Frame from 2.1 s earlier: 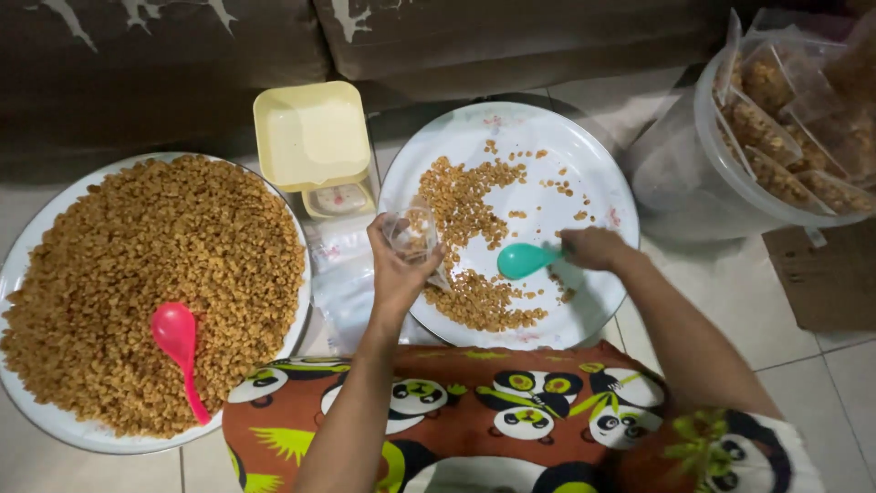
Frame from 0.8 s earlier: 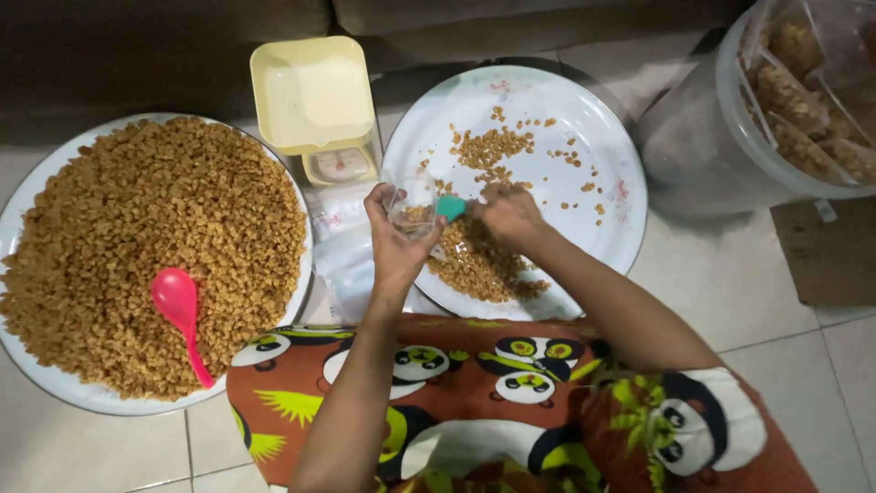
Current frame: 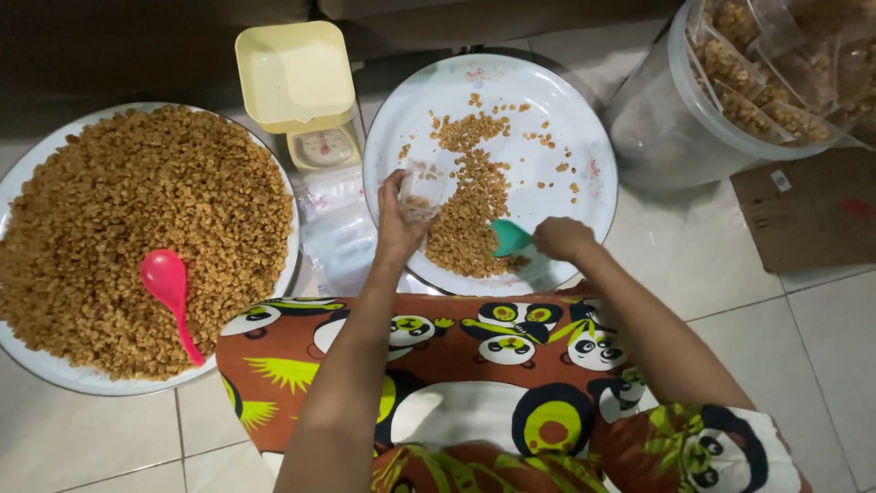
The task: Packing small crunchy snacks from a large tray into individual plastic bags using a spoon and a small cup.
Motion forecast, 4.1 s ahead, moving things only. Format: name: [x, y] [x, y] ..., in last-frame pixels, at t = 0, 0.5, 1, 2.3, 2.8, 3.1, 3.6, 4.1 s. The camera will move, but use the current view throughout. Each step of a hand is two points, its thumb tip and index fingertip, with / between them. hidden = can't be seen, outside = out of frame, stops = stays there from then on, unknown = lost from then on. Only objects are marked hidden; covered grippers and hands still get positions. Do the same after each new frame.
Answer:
green plastic spoon: [516, 238] [474, 223] [521, 160] [497, 187] [481, 185] [512, 145] [498, 141] [494, 138]
clear plastic bag: [422, 193] [439, 185] [446, 180] [435, 155] [435, 156] [445, 162] [461, 156] [420, 166]
left hand: [447, 219]/[410, 173] [471, 209]/[433, 166] [472, 211]/[433, 155] [448, 179]/[423, 131] [460, 185]/[425, 132] [469, 191]/[429, 137] [482, 187]/[446, 139] [443, 196]/[399, 146]
right hand: [537, 247]/[539, 243] [497, 235]/[491, 231] [556, 180]/[549, 175] [515, 210]/[518, 205] [510, 201]/[505, 203] [549, 166]/[540, 163] [530, 173]/[531, 152] [519, 167]/[514, 148]

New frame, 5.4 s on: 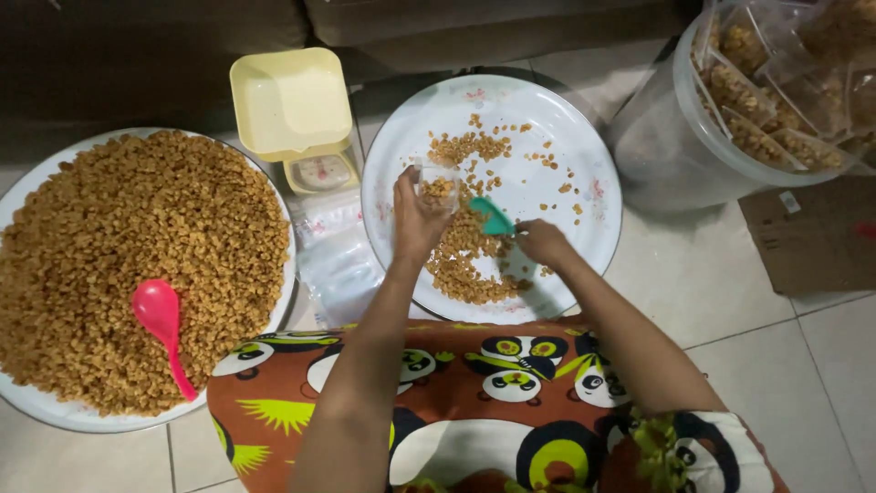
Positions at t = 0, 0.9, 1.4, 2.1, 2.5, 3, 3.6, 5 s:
green plastic spoon: [495, 219] [517, 162] [517, 156] [482, 245] [521, 183] [528, 212] [515, 250] [517, 256]
clear plastic bag: [437, 190] [456, 184] [460, 181] [432, 209] [445, 205] [466, 206] [467, 216] [342, 92]
left hand: [460, 221]/[421, 170] [479, 216]/[438, 166] [480, 213]/[441, 164] [460, 236]/[419, 185] [471, 234]/[430, 185] [491, 235]/[445, 183] [506, 247]/[443, 199] [287, 114]/[279, 91]
right hand: [515, 239]/[512, 233] [555, 195]/[548, 185] [555, 208]/[554, 181] [514, 263]/[508, 257] [566, 218]/[555, 205] [557, 238]/[557, 230] [501, 277]/[505, 244] [394, 101]/[389, 94]

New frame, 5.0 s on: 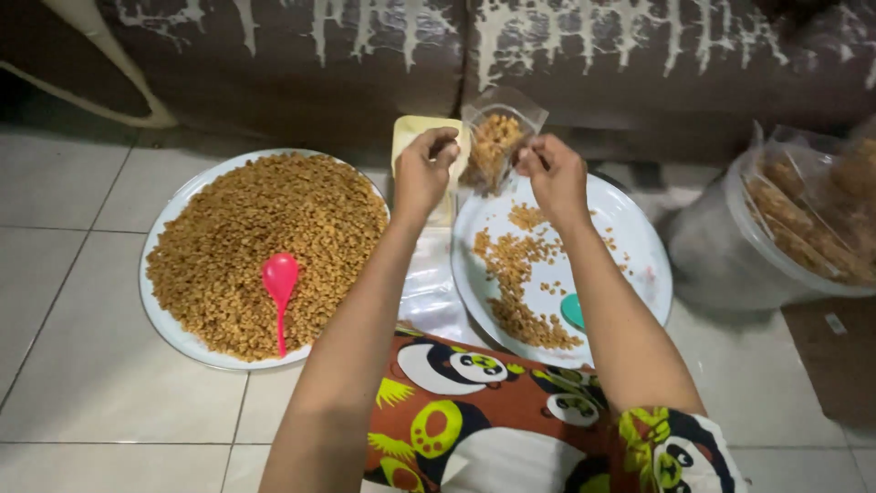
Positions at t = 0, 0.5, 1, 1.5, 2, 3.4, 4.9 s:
clear plastic bag: [494, 141] [437, 118] [439, 115] [468, 83] [480, 91] [475, 101] [439, 116]
left hand: [454, 147]/[455, 132] [411, 133]/[415, 129] [410, 127]/[414, 123] [433, 154]/[431, 135] [444, 155]/[436, 150] [463, 184]/[450, 172] [418, 123]/[416, 118]
right hand: [526, 155]/[523, 150] [459, 122]/[458, 117] [464, 119]/[464, 118] [501, 82]/[500, 84] [525, 86]/[524, 89] [527, 97]/[531, 97] [463, 123]/[463, 121]

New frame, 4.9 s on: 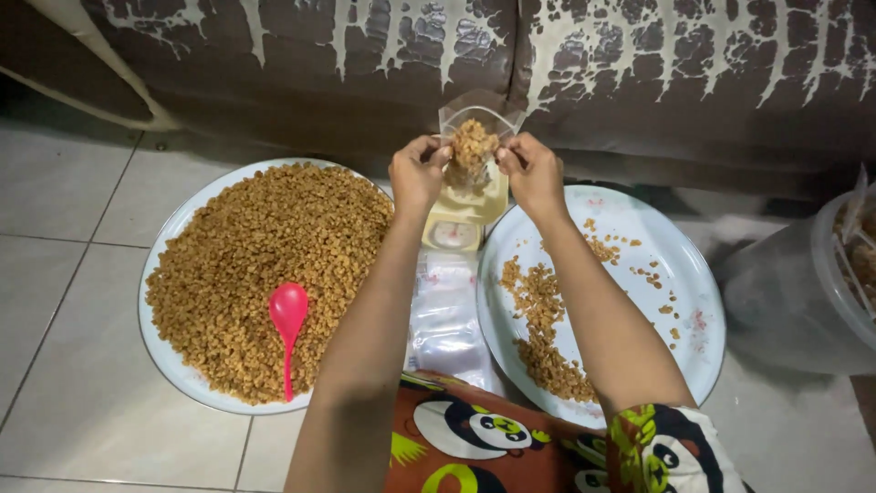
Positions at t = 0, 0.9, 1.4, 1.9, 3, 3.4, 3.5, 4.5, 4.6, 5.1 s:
clear plastic bag: [474, 144] [467, 157] [467, 154] [481, 137] [629, 311] [638, 337] [632, 342] [631, 347] [620, 346] [630, 347]
left hand: [448, 150]/[447, 144] [440, 167]/[441, 144] [437, 163]/[437, 144] [447, 141]/[454, 134] [629, 246]/[628, 249] [661, 281]/[652, 271] [653, 277]/[646, 270] [636, 282]/[637, 282] [629, 277]/[628, 279] [635, 278]/[639, 282]
right hand: [501, 152]/[502, 150] [499, 165]/[500, 148] [498, 164]/[500, 146] [516, 147]/[513, 140] [689, 272]/[687, 261] [697, 288]/[696, 279] [692, 300]/[692, 286] [686, 298]/[682, 292] [698, 302]/[696, 296] [712, 300]/[705, 303]

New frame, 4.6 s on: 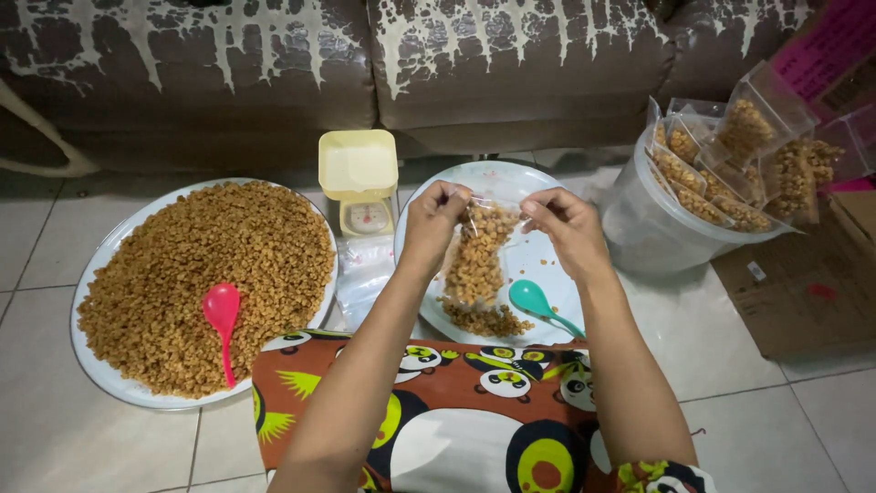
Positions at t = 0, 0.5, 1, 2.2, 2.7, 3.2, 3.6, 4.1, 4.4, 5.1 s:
clear plastic bag: [479, 252] [484, 249] [475, 258] [499, 248] [516, 242] [780, 151] [843, 138] [734, 112] [739, 106] [705, 122]
left hand: [468, 194]/[471, 197] [469, 192]/[474, 195] [487, 203]/[487, 201] [483, 190]/[486, 196] [505, 197]/[506, 205] [495, 206]/[498, 199] [453, 243]/[455, 238] [447, 248]/[448, 246] stops
right hand: [523, 203]/[524, 201] [531, 199]/[530, 204] [512, 213]/[512, 208] [542, 205]/[545, 211] [541, 220]/[541, 208] outside/[863, 124] outside [761, 94]/[761, 92] [725, 124]/[759, 93] [693, 146]/[708, 124]

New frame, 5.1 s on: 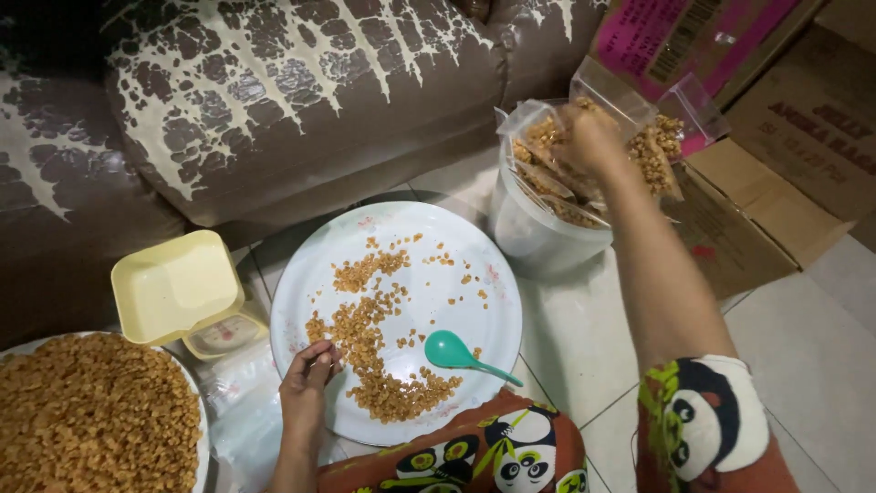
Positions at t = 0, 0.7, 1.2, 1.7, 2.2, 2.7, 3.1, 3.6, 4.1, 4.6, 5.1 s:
green plastic spoon: [460, 355] [460, 355] [456, 343] [445, 349] [414, 376] stops
clear plastic bag: [550, 134] [544, 143] [534, 170] stops
clear plastic bag: hidden hidden hidden hidden [266, 397] [273, 394] [296, 386] [343, 350] [341, 342] stops
left hand: [326, 355]/[328, 344] [335, 352]/[334, 342] [296, 363]/[302, 350] [285, 412]/[261, 386] [272, 409]/[251, 380] [258, 395]/[247, 381] [263, 375]/[271, 368] [268, 345]/[276, 341] [278, 350]/[277, 343] [278, 347]/[265, 332] [284, 341]/[273, 341]
right hand: [549, 155]/[555, 128] [565, 157]/[570, 120] [480, 363]/[478, 342] [471, 349]/[474, 338] [384, 365]/[386, 350] [388, 360]/[388, 351] [359, 393]/[351, 362] [391, 332]/[386, 324] [403, 313]/[391, 309] [416, 309]/[400, 300] [413, 311]/[396, 302]

